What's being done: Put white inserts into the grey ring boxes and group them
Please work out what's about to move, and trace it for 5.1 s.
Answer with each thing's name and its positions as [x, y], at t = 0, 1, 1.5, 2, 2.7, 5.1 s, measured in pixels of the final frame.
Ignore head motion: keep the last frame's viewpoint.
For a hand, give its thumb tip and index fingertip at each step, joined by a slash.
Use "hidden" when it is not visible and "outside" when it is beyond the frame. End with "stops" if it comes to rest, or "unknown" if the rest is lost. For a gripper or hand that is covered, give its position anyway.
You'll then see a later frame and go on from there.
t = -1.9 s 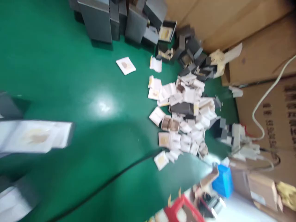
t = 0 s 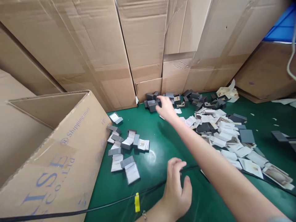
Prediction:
grey hinged ring box: [159, 103] [160, 136] [160, 136] [160, 136] [164, 136] [162, 134]
grey hinged ring box: [152, 105] [137, 115] stops
white box insert: [178, 111] [178, 111] [178, 111] [178, 111] [173, 108] [166, 137]
left hand: [186, 178]/[187, 165] [193, 191]/[197, 193] unknown
right hand: [155, 106]/[155, 98] [174, 132]/[174, 135] [184, 136]/[181, 139] [183, 135]/[180, 136] [174, 114]/[171, 113] [173, 124]/[171, 124]

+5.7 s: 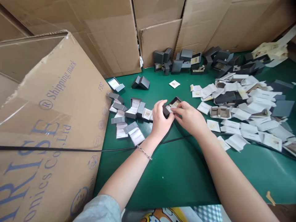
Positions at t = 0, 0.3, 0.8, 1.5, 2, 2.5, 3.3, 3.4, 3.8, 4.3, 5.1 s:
grey hinged ring box: [172, 107] [168, 106] [166, 108] [169, 112] [172, 107] [168, 107] [171, 111] [171, 110] [166, 107] [169, 108] [167, 110]
left hand: [169, 112]/[167, 101] [167, 110]/[165, 98] [167, 109]/[164, 99] [165, 111]/[164, 98] [169, 110]/[165, 101] [173, 112]/[170, 103] [170, 114]/[165, 99] [171, 114]/[167, 100] [168, 112]/[166, 103] [167, 107]/[167, 104] [165, 107]/[166, 105]
right hand: [175, 114]/[171, 110] [176, 107]/[172, 104] [172, 110]/[170, 109] [171, 115]/[174, 107] [172, 109]/[175, 104] [173, 110]/[173, 103] [172, 114]/[170, 105] [173, 114]/[171, 105] [174, 110]/[170, 109] [175, 108]/[172, 107] [170, 111]/[169, 113]

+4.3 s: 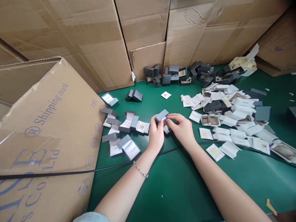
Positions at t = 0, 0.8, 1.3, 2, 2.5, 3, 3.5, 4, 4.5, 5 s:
grey hinged ring box: [163, 120] [162, 122] [161, 123] [164, 126] [164, 126] [170, 131] [164, 126] [162, 122] [161, 124] [161, 120]
white box insert: [164, 122] [163, 123] [162, 123] [164, 124] [165, 124] [172, 130] [164, 125] [163, 120] stops
white box insert: hidden hidden [207, 120] [207, 120] hidden hidden hidden hidden [173, 118] [169, 126]
left hand: [161, 119]/[161, 116] [159, 120]/[160, 117] [159, 120]/[160, 117] [162, 120]/[161, 118] [165, 120]/[164, 119] [172, 125]/[171, 124] [165, 120]/[163, 115] [162, 117]/[161, 113] stops
right hand: [168, 119]/[166, 119] [164, 123]/[164, 125] [164, 125]/[163, 117] [176, 119]/[170, 116] [195, 118]/[195, 118] [192, 118]/[195, 116] unknown

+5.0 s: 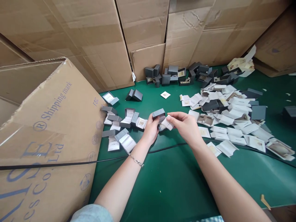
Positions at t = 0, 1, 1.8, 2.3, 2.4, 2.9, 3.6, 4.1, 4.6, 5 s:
grey hinged ring box: [160, 119] [160, 120] [159, 119] [159, 121] [160, 121] [160, 120] [165, 124] [162, 122] [163, 124] [167, 126]
white box insert: [161, 119] hidden hidden [160, 119] [160, 119] [162, 120] [167, 124] [163, 124] stops
white box insert: [167, 123] [163, 126] [162, 126] [161, 126] [162, 126] [163, 125] [165, 131] [163, 126] [163, 127] hidden
white box insert: [206, 120] [206, 120] [206, 120] [206, 120] [206, 120] [192, 117] [177, 114] [167, 114] [169, 116] [167, 117]
left hand: [161, 116]/[160, 113] [161, 117]/[160, 115] [159, 115]/[159, 114] [157, 114]/[157, 113] [157, 114]/[158, 113] [158, 115]/[161, 113] [165, 118]/[167, 118] [163, 117]/[164, 114] [164, 118]/[166, 116] [161, 114]/[170, 117]
right hand: [167, 117]/[167, 116] [164, 123]/[162, 123] [163, 121]/[162, 121] [166, 119]/[165, 122] [179, 112]/[176, 114] [202, 119]/[201, 111] [177, 110]/[178, 110] [171, 115]/[173, 117] [172, 123]/[171, 116] [169, 124]/[168, 113]

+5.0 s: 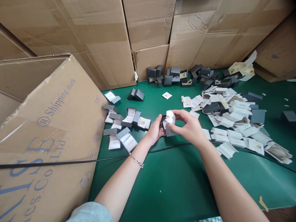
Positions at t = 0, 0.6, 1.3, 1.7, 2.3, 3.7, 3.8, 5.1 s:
grey hinged ring box: [169, 126] [168, 126] [167, 130] [168, 131] [170, 134] [173, 131] [173, 131] [168, 125]
white box insert: [164, 125] [164, 125] [163, 127] [164, 129] hidden [172, 128] [173, 128] [168, 124]
white box insert: [170, 117] [170, 116] [168, 122] [169, 124] [172, 126] [175, 120] [176, 120] [167, 117]
left hand: [162, 114]/[171, 117] [160, 113]/[169, 116] [162, 114]/[170, 122] [161, 113]/[170, 123] [164, 115]/[172, 122] [169, 126]/[174, 119] [169, 126]/[175, 119] [165, 123]/[166, 114]
right hand: [170, 124]/[170, 113] [170, 124]/[169, 113] [165, 127]/[163, 119] [165, 125]/[163, 125] [166, 127]/[167, 128] [169, 119]/[167, 118] [171, 117]/[167, 118] [170, 119]/[169, 117]

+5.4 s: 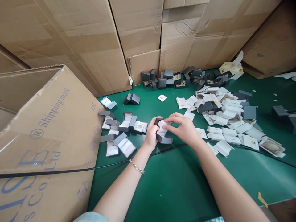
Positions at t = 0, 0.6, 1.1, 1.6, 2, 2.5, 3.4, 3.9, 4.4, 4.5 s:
grey hinged ring box: [163, 132] [161, 133] [163, 133] [164, 135] [159, 131] [163, 128] [158, 126] [156, 125] [159, 126] [159, 126]
left hand: [159, 129]/[161, 119] [157, 126]/[161, 119] [159, 125]/[161, 119] [161, 125]/[164, 121] [162, 127]/[163, 118] [167, 127]/[159, 115] [164, 127]/[161, 118] stops

